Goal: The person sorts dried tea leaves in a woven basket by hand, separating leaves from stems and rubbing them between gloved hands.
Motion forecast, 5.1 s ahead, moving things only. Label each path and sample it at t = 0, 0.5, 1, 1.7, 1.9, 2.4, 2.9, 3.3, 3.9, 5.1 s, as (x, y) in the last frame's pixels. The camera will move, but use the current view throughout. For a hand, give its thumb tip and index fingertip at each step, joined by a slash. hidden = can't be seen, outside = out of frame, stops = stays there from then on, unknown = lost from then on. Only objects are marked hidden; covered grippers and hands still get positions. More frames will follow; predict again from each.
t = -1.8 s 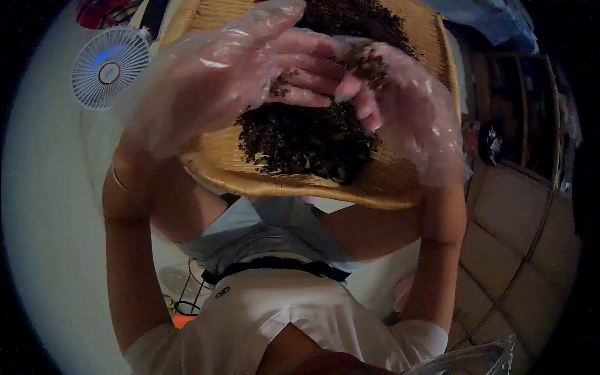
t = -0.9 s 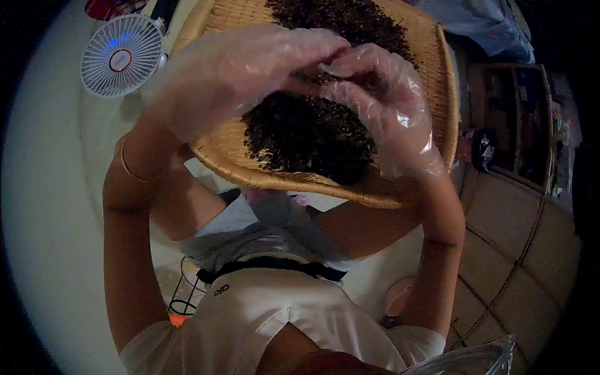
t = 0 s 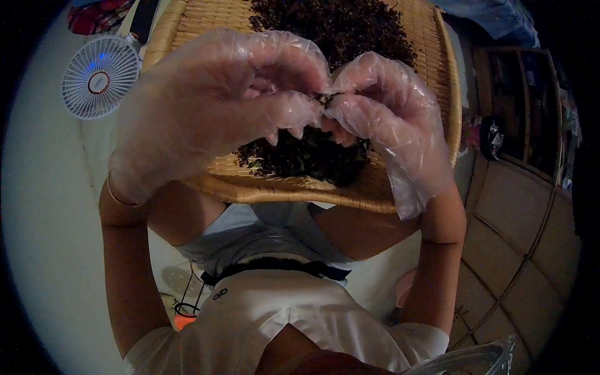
small clump of dried tea leaves: (325, 98) (331, 101) (332, 99) (324, 101) (319, 97) (324, 101) (321, 94) (326, 95) (347, 82) hidden
left hand: (310, 111)/(314, 92) (321, 105)/(316, 85) (310, 113)/(310, 92) (309, 98)/(313, 90) (306, 85)/(313, 87) (311, 85)/(319, 90) (283, 68)/(315, 72) (308, 90)/(329, 84) (275, 60)/(285, 76) outside/(212, 14)
right hand: (346, 108)/(339, 99) (345, 114)/(339, 98) (338, 119)/(331, 100) (337, 107)/(337, 96) (338, 105)/(341, 93) (337, 107)/(336, 96) (349, 103)/(352, 89) (344, 100)/(347, 86) (357, 90)/(355, 79) (248, 129)/(234, 115)

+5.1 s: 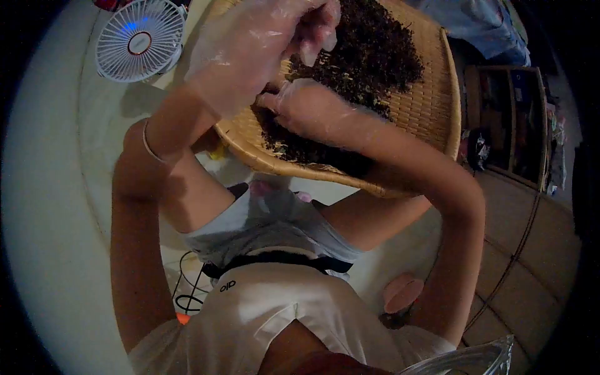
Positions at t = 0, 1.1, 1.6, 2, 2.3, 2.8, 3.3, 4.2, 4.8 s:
handful of dried tea leaves: hidden (385, 67) (378, 66) (399, 71) (409, 77) (379, 79) (378, 75) (388, 75) (389, 98)
left hand: outside/(330, 10) (381, 46)/(375, 52) (370, 51)/(375, 49) (363, 40)/(370, 39) (361, 29)/(369, 29) (364, 51)/(367, 51) (374, 68)/(376, 64) (368, 84)/(372, 66) (360, 99)/(351, 89)
right hand: (285, 112)/(272, 98) (412, 65)/(379, 56) (396, 69)/(385, 64) (414, 66)/(390, 53) (424, 62)/(397, 54) (360, 87)/(372, 63) (378, 83)/(380, 74) (394, 80)/(385, 78) (384, 107)/(378, 108)

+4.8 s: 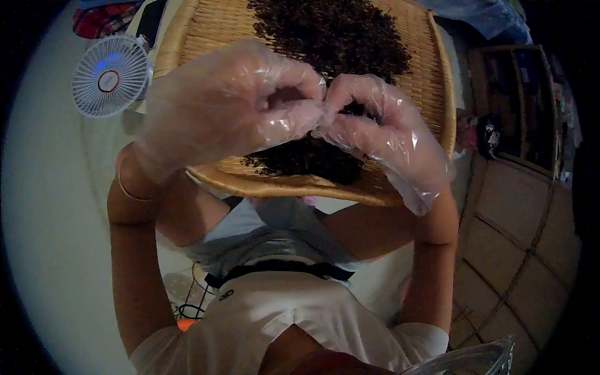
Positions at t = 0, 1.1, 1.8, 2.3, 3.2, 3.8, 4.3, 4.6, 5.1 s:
handful of dried tea leaves: (349, 109) (348, 109) (342, 90) (337, 91) (338, 94) (338, 99) (346, 87) (338, 87) (347, 79)
left hand: (311, 116)/(301, 103) (313, 113)/(296, 111) (308, 64)/(304, 78) (312, 102)/(304, 95) (309, 111)/(306, 96) (314, 107)/(304, 113) (303, 95)/(301, 90) (315, 99)/(314, 100) (301, 56)/(299, 94)
right hand: (337, 126)/(336, 124) (334, 129)/(334, 130) (347, 98)/(342, 96) (343, 95)/(340, 95) (337, 100)/(333, 107) (341, 97)/(336, 96) (351, 74)/(340, 82) (346, 82)/(337, 86) (351, 83)/(344, 75)

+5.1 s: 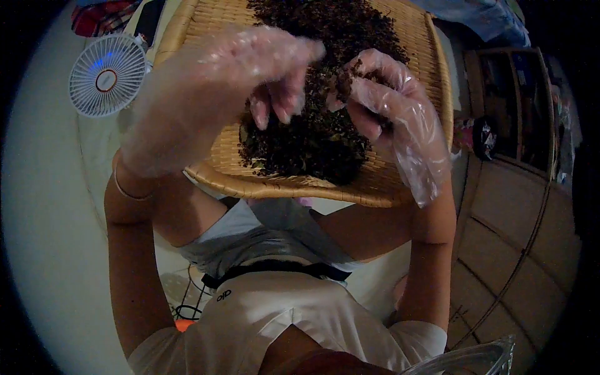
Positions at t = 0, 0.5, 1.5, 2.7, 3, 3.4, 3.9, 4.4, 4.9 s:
handful of dried tea leaves: (348, 82) (349, 78) (347, 76) (339, 83) (338, 85) (341, 83) (351, 82) (356, 78) (362, 75)
left hand: (304, 58)/(300, 96) (321, 82)/(307, 98) (321, 74)/(321, 84) (307, 100)/(314, 80) (297, 107)/(311, 88) (304, 96)/(320, 80) (291, 50)/(289, 45) (316, 104)/(318, 85) (313, 85)/(308, 75)
right hand: (352, 86)/(344, 77) (357, 80)/(352, 71) (359, 75)/(349, 67) (346, 90)/(345, 79) (341, 91)/(342, 82) (350, 84)/(345, 77) (359, 76)/(352, 70) (343, 77)/(343, 72) (351, 74)/(346, 68)

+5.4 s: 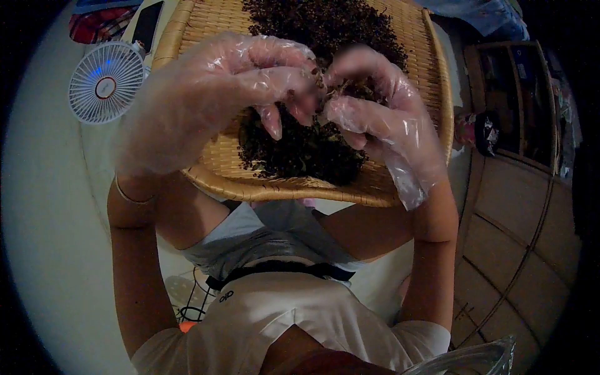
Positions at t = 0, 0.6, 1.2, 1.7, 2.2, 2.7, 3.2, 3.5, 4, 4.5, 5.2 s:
handful of dried tea leaves: (352, 89) (342, 89) (342, 89) (353, 81) (352, 81) (357, 83) (358, 90) (359, 90) (353, 97) (359, 79) (360, 79)
left hand: (303, 76)/(308, 93) (303, 65)/(311, 70) (302, 67)/(308, 87) (308, 68)/(314, 86) (312, 77)/(310, 94) (316, 96)/(317, 105) (318, 101)/(311, 111) (319, 100)/(311, 112) (313, 103)/(313, 102) (316, 104)/(312, 94) (307, 89)/(307, 94)
right hand: (339, 102)/(332, 76) (341, 84)/(330, 85) (344, 101)/(328, 80) (343, 100)/(328, 73) (345, 92)/(342, 82) (344, 92)/(340, 84) (340, 101)/(338, 91) (332, 104)/(338, 94) (324, 110)/(335, 95) (341, 86)/(342, 83) (343, 88)/(341, 82)

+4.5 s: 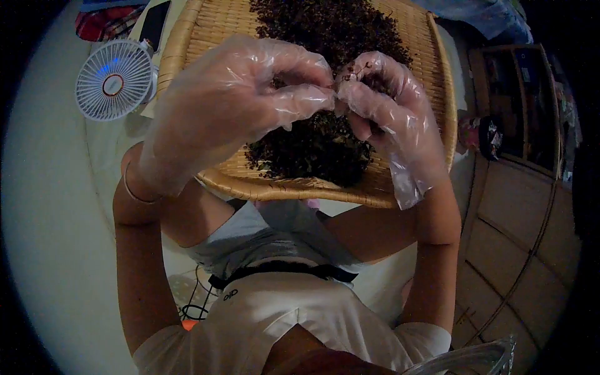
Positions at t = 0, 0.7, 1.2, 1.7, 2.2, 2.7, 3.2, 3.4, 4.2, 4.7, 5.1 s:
handful of dried tea leaves: (364, 80) (365, 80) (395, 35) hidden hidden hidden hidden hidden hidden hidden hidden
handful of dried tea leaves: hidden hidden hidden hidden (332, 94) (326, 90) (306, 61) (294, 75) (333, 100) stops
left hand: (321, 103)/(317, 94) (313, 89)/(312, 94) (304, 59)/(312, 55) (302, 47)/(296, 68) (312, 107)/(315, 79) (307, 88)/(321, 80) (286, 71)/(310, 57) (294, 45)/(317, 60) (318, 101)/(316, 88) (322, 94)/(316, 95) (325, 92)/(317, 96)
right hand: (346, 87)/(347, 84) (348, 89)/(346, 83) (384, 33)/(383, 19) (411, 19)/(334, 37) (360, 85)/(316, 65) (361, 101)/(328, 74) (382, 56)/(331, 75) (401, 64)/(328, 63) (357, 117)/(308, 84) (358, 97)/(325, 78) (364, 98)/(351, 88)

